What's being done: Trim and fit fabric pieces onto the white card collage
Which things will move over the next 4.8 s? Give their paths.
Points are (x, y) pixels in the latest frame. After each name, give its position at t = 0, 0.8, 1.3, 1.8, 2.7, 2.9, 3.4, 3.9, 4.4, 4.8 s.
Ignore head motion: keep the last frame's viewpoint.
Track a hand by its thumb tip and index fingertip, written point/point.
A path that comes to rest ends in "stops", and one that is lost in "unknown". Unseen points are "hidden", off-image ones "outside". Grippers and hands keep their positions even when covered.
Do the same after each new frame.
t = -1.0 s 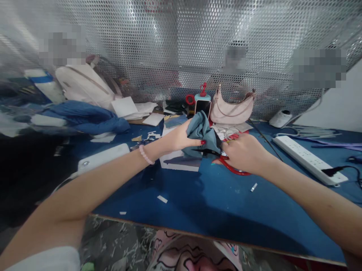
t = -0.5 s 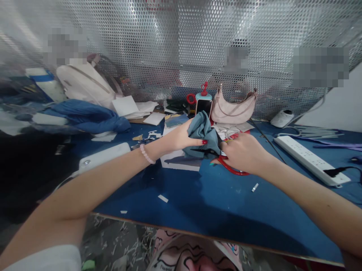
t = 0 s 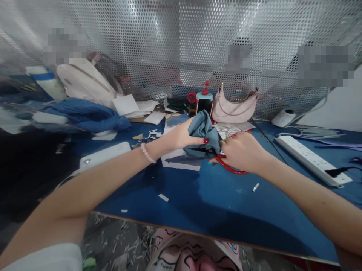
large teal fabric: (204, 135) (202, 133) (202, 134) (200, 133) (198, 132) stops
red and yellow scissors: (223, 158) (219, 157) (224, 157) (218, 156) (220, 156) (220, 156) (223, 156) (218, 155) (215, 156) (213, 155)
left hand: (210, 141)/(206, 125) (210, 139)/(205, 125) (208, 137)/(204, 123) (209, 138)/(205, 125) (206, 136)/(202, 125) stops
right hand: (216, 153)/(227, 151) (210, 152)/(225, 153) (215, 155)/(229, 150) (206, 152)/(221, 151) (209, 153)/(223, 151) (213, 154)/(225, 150) (211, 153)/(225, 151) (210, 152)/(224, 151) (205, 152)/(223, 153) (201, 151)/(219, 152)

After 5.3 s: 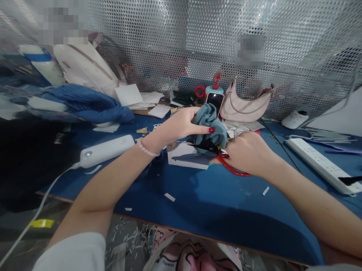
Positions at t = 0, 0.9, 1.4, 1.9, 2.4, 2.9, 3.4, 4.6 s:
large teal fabric: (210, 127) (208, 127) (208, 126) (207, 125) (209, 125) (208, 124) (206, 122) (198, 129)
red and yellow scissors: (224, 156) (221, 154) (218, 153) (217, 154) (222, 156) (216, 156) (213, 154) hidden
left hand: (218, 133)/(209, 126) (218, 129)/(208, 126) (219, 128)/(208, 125) (219, 128)/(210, 124) (215, 124)/(206, 120) (214, 125)/(206, 122) (213, 117)/(201, 117) (209, 145)/(212, 143)
right hand: (209, 154)/(230, 154) (208, 151)/(227, 151) (209, 149)/(222, 146) (210, 149)/(222, 146) (215, 154)/(228, 149) (212, 153)/(227, 154) (207, 152)/(224, 152) unknown

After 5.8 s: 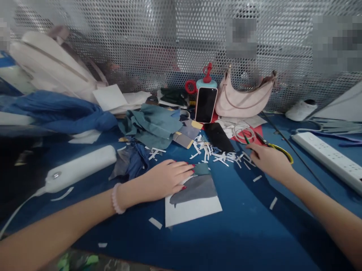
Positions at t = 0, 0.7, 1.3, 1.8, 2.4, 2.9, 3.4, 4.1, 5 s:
red and yellow scissors: (269, 148) (269, 148) (269, 148) (267, 151) (268, 150) hidden hidden (208, 178) (196, 168)
white card with fabric collage: (192, 195) (192, 195) (181, 193) (181, 185) (178, 187) stops
green craft knife: (237, 163) (219, 174) (212, 155) stops
left hand: (186, 185)/(194, 174) (173, 183)/(180, 171) (171, 183)/(175, 164) (170, 169)/(176, 162) (163, 162)/(171, 161) (119, 128)/(121, 131) (158, 153)/(149, 165) (170, 186)/(160, 172) (166, 171)/(165, 169)
right hand: (252, 152)/(244, 149) (209, 163)/(205, 170) (219, 151)/(213, 154) (258, 141)/(267, 146) (266, 143)/(273, 148) unknown

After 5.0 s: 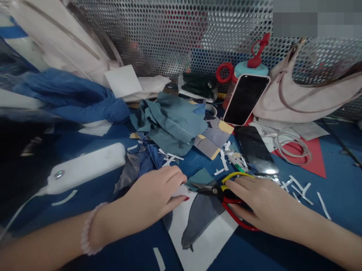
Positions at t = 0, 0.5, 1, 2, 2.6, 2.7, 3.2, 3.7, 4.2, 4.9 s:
red and yellow scissors: (226, 195) (224, 195) (223, 196) (223, 198) (224, 200) (225, 201) (221, 199) (222, 200) (229, 210) (236, 203)
left hand: (185, 192)/(184, 187) (193, 180)/(193, 191) (193, 180)/(194, 187) (194, 180)/(194, 185) (193, 180)/(193, 185) (193, 180)/(194, 184) (194, 180)/(192, 184) (193, 180)/(194, 184) (192, 195)/(191, 189) (191, 185)/(193, 190)
right hand: (234, 196)/(228, 194) (231, 197)/(227, 198) (227, 198)/(226, 198) (223, 199)/(225, 199) (226, 201)/(228, 201) (227, 201)/(228, 201) (224, 199)/(226, 200) (224, 202)/(228, 202) (235, 209)/(235, 212) (242, 200)/(241, 204)

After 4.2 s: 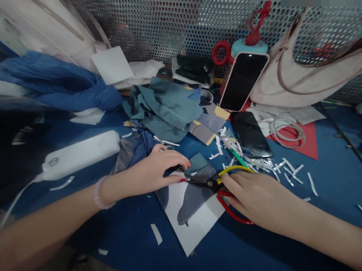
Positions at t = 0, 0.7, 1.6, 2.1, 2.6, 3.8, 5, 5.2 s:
red and yellow scissors: (221, 188) (228, 183) (217, 178) (215, 179) stops
left hand: (187, 177)/(186, 173) (185, 168)/(188, 173) (183, 165)/(186, 170) (186, 172)/(186, 173) (185, 165)/(186, 174) (184, 164)/(185, 172) stops
right hand: (227, 189)/(227, 191) (234, 179)/(234, 184) (223, 180)/(223, 181) (219, 181)/(221, 182) (218, 180)/(219, 181) (218, 181)/(217, 180) (223, 183)/(218, 184) (221, 182)/(217, 182)

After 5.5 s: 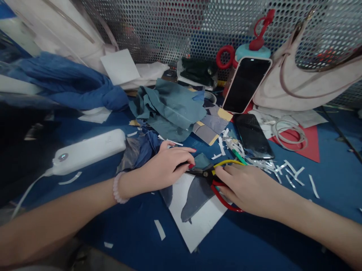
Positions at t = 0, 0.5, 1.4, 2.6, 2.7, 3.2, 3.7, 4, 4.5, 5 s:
right hand: (221, 181)/(218, 180) (219, 182)/(219, 182) (221, 184)/(220, 185) (221, 184)/(221, 185) (220, 184)/(221, 185) (222, 183)/(221, 184) (221, 184)/(221, 184) (223, 184)/(222, 185) (223, 185)/(222, 185) (225, 185)/(226, 186)

